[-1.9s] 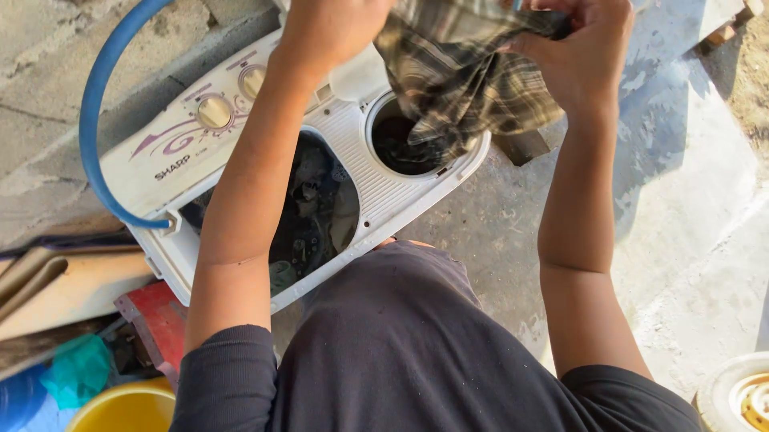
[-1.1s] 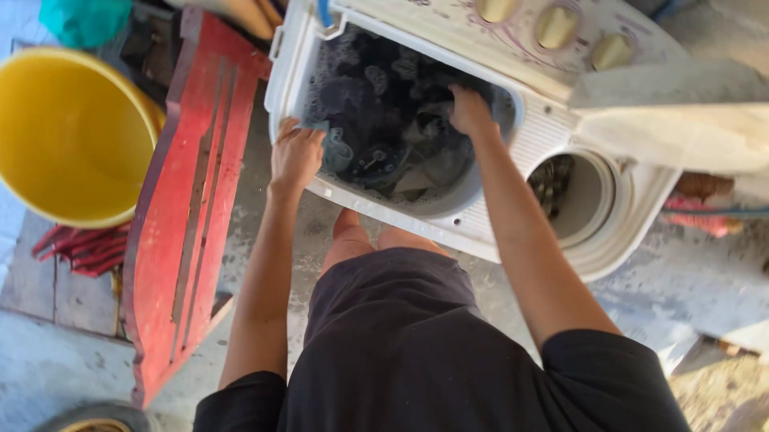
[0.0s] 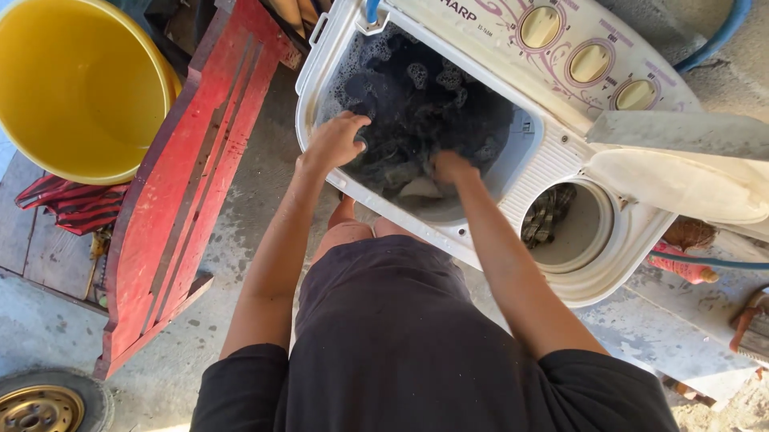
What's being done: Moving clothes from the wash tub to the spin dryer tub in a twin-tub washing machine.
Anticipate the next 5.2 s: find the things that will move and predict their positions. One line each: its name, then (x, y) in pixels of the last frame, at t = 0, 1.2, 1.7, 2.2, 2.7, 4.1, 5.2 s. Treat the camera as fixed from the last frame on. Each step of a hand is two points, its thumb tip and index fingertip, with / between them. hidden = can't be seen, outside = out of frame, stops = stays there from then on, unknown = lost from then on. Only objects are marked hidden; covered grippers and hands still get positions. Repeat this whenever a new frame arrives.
grey underwear with dark waistband: (421, 185) (476, 134) (470, 135) (465, 156) (445, 156) (573, 226) (573, 226)
small light blue cloth: hidden hidden hidden hidden hidden (462, 159) (499, 165)
left hand: (364, 149)/(371, 122) (481, 127)/(477, 96) (495, 148)/(486, 135) (497, 79)/(500, 99) (465, 160)/(455, 155) (476, 163)/(473, 154) (550, 192)/(556, 184)
right hand: (437, 170)/(433, 160) (506, 129)/(481, 108) (519, 124)/(474, 115) (477, 157)/(496, 157) (399, 180)/(407, 179) (464, 192)/(505, 151) (472, 175)/(487, 136)

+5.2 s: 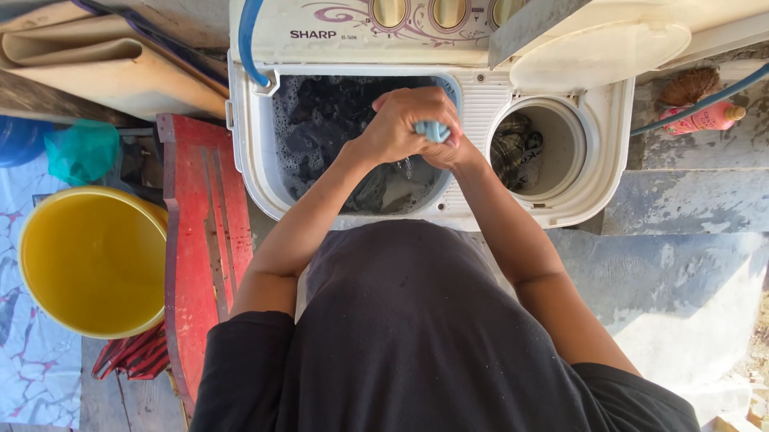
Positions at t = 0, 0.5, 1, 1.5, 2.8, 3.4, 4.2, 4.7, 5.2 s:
small light blue cloth: (431, 131) (379, 105) (466, 122) (539, 144) stops
blue denim jeans: hidden hidden hidden hidden (390, 136) (385, 129) (351, 124) (327, 144) (329, 107)
left hand: (453, 127)/(454, 118) (378, 64)/(374, 101) (406, 108)/(405, 96) (391, 170)/(387, 174) (388, 188)/(367, 146) (379, 114)/(376, 122) (338, 150)/(334, 115) (296, 165)/(296, 152) (292, 139)/(280, 110)
right hand: (399, 154)/(392, 116) (371, 136)/(375, 123) (462, 136)/(484, 110) (573, 223)/(601, 203) (380, 124)/(397, 122) (434, 167)/(434, 153) (348, 145)/(339, 131) (367, 152)/(369, 136) (358, 101)/(370, 55)

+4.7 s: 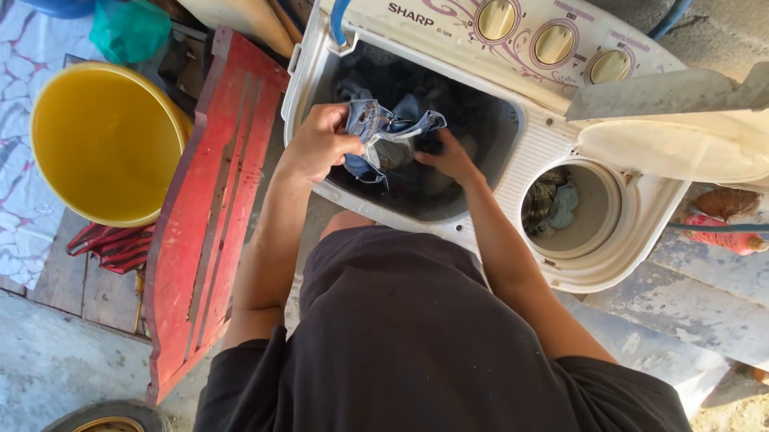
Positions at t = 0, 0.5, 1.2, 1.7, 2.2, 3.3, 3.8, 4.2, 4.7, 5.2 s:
blue denim jeans: (387, 134) (403, 99) (395, 130) (400, 115) (382, 112) (438, 76) (430, 140) (437, 147) (483, 134) (538, 187)
left hand: (359, 150)/(365, 137) (350, 113)/(351, 79) (371, 134)/(380, 111) (317, 109)/(344, 110) (268, 78)/(305, 85) (384, 150)/(377, 95) (421, 134)/(424, 122) (449, 154)/(473, 159) (395, 119)/(403, 114) (400, 160)/(403, 146)
right hand: (415, 154)/(423, 139) (438, 109)/(469, 69) (405, 140)/(411, 130) (477, 123)/(464, 112) (486, 127)/(489, 106) (477, 48)/(519, 9) (491, 170)/(525, 114) (436, 146)/(430, 107) (522, 141)/(533, 114) (605, 207)/(645, 187)

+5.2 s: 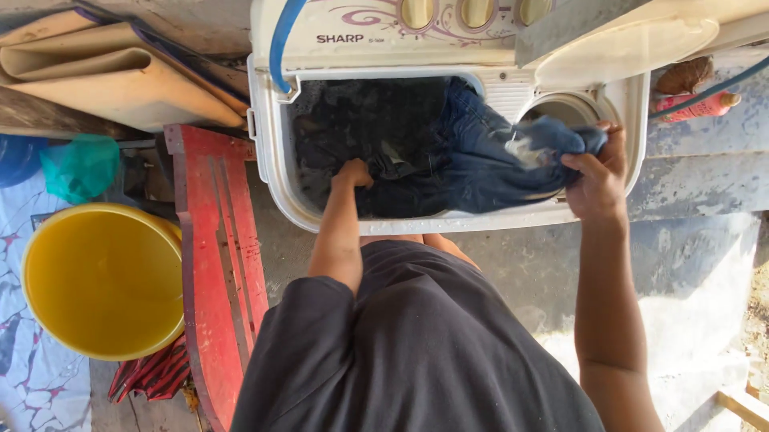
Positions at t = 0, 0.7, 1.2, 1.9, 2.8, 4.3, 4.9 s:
blue denim jeans: (499, 162) (392, 151) (408, 131) (410, 148) (362, 156) (398, 136) (367, 145)
left hand: (369, 189)/(366, 175) (349, 167)/(361, 153) (346, 156)/(332, 69) (408, 165)/(429, 140) (302, 113)/(300, 114) (337, 118)/(338, 86) (359, 87)/(357, 89)
right hand: (564, 154)/(588, 121) (399, 157)/(398, 133) (434, 102)/(441, 100) (467, 74)/(450, 79) (410, 148)/(392, 129) (426, 166)/(417, 148) (395, 226)/(381, 201)

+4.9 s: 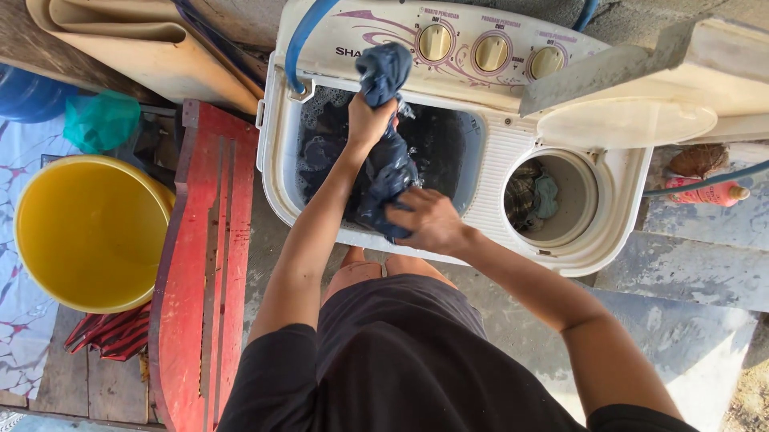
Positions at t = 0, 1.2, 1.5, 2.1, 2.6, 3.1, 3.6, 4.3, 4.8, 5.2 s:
blue denim jeans: (388, 154) (412, 168) (404, 133) (378, 140) (371, 119) (368, 127) (373, 208) (410, 134) (382, 165) (367, 171)
left hand: (395, 98)/(393, 99) (343, 50)/(367, 21) (297, 72)/(291, 25) (389, 88)/(393, 85) (299, 50)/outside (324, 104)/(334, 115) (286, 143)/(297, 166) (319, 73)/(325, 74) (406, 111)/(405, 118) (390, 141)/(387, 148)
right hand: (396, 236)/(389, 209) (449, 184)/(430, 174) (475, 142)/(467, 131) (354, 225)/(348, 219) (380, 219)/(368, 210) (462, 179)/(438, 173) (437, 164)/(409, 163) (511, 137)/(501, 105) (346, 223)/(356, 223) (344, 242)/(358, 223)

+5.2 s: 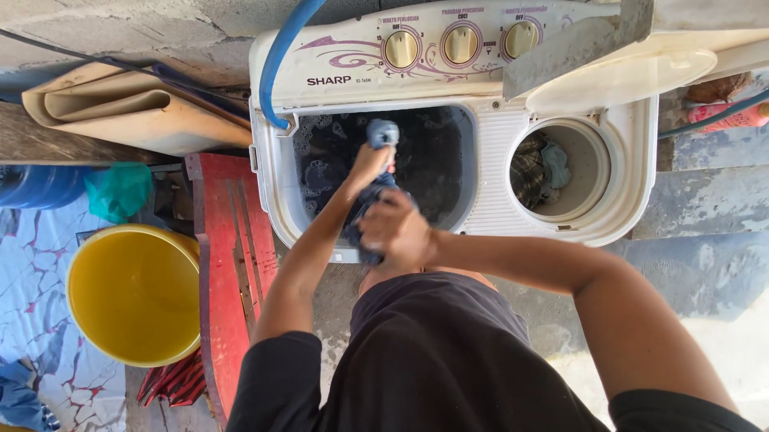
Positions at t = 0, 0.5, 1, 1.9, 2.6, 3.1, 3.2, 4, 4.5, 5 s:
blue denim jeans: (376, 190) (402, 194) (567, 215) (719, 155) (562, 145) (530, 157) (527, 153) (534, 161) stops
dark navy garment: hidden hidden hidden hidden hidden hidden hidden (374, 175) (387, 114) (450, 123)
left hand: (391, 151)/(389, 158) (342, 142)/(348, 141) (356, 184)/(366, 164) (647, 157)/(630, 150) (499, 178)/(515, 142) (328, 192)/(320, 163) (322, 188)/(316, 164) (308, 188)/(305, 187) (383, 184)/(364, 137) (348, 112)/(356, 105)
right hand: (371, 269)/(379, 247) (450, 199)/(456, 191) (637, 222)/(663, 206) outside (565, 183)/(540, 132) (519, 182)/(504, 150) (516, 181)/(502, 145) (397, 184)/(394, 180) (429, 61)/(431, 82) (620, 54)/(623, 69)

